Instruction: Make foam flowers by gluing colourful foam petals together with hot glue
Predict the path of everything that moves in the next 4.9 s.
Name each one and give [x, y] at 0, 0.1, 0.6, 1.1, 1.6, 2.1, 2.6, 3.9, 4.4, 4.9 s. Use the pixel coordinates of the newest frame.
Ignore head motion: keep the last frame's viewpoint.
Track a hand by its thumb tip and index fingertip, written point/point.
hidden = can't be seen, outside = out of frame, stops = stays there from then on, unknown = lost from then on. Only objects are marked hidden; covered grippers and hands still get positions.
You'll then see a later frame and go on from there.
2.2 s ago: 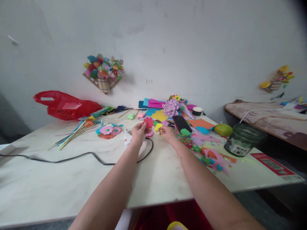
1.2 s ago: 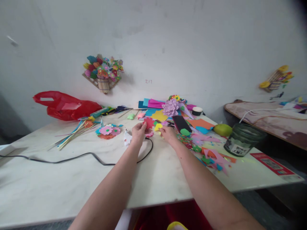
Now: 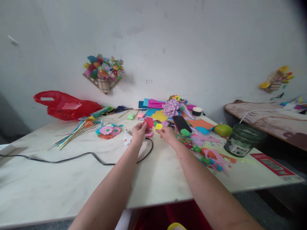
red foam flower: [149, 123] [149, 123] [149, 122] [148, 122] [146, 121] [139, 120] [129, 119] [138, 126] [138, 128] [139, 128]
white hot glue gun: [128, 137] [128, 137] [128, 137] [128, 137] [128, 137] [128, 137] [128, 137] [160, 119] [156, 122] [156, 124]
left hand: [148, 122]/[147, 126] [148, 122]/[147, 126] [148, 122]/[147, 126] [149, 122]/[147, 125] [146, 120]/[144, 124] [139, 119]/[138, 121] [129, 120]/[128, 121] [137, 125]/[136, 127] [139, 130]/[137, 130] [139, 130]/[136, 130]
right hand: [157, 130]/[159, 134] [157, 131]/[159, 133] [157, 133]/[157, 132] [156, 136]/[154, 135] [156, 137]/[153, 135] [158, 131]/[158, 132] [141, 140]/[138, 134] [154, 124]/[155, 126] [153, 129]/[156, 132] [151, 130]/[155, 133]

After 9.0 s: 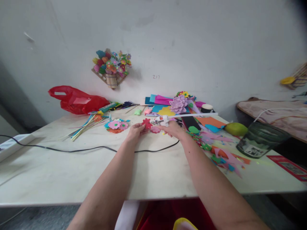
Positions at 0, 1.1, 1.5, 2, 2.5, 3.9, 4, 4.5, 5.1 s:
red foam flower: [146, 124] [145, 124] [146, 123] [136, 118] [134, 114] [146, 119] [148, 120] [153, 124] [154, 125]
white hot glue gun: [162, 120] [161, 121] [165, 118] [158, 122] [143, 131] [148, 135] stops
left hand: [147, 125]/[145, 126] [145, 125]/[143, 126] [145, 124]/[144, 125] [135, 119]/[134, 119] [134, 116]/[132, 116] [145, 121]/[144, 122] [147, 122]/[145, 122] [152, 125]/[152, 125] [153, 125]/[153, 125]
right hand: [157, 127]/[161, 128] [157, 128]/[161, 128] [158, 124]/[162, 127] [156, 128]/[158, 125] [150, 135]/[147, 130] [161, 123]/[161, 124] [160, 122]/[159, 122] [156, 122]/[154, 121] [156, 122]/[155, 120]

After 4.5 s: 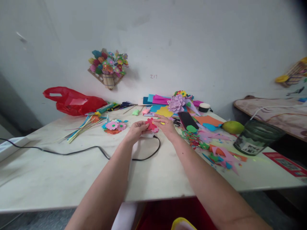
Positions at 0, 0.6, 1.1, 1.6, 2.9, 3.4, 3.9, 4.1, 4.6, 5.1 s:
right hand: [154, 122]/[152, 121] [154, 122]/[152, 120] [154, 120]/[153, 122] [153, 122]/[154, 125] [154, 122]/[156, 126] [154, 122]/[155, 125] [161, 115]/[156, 122] [161, 115]/[156, 121] [155, 119]/[155, 122] [154, 121]/[155, 124]

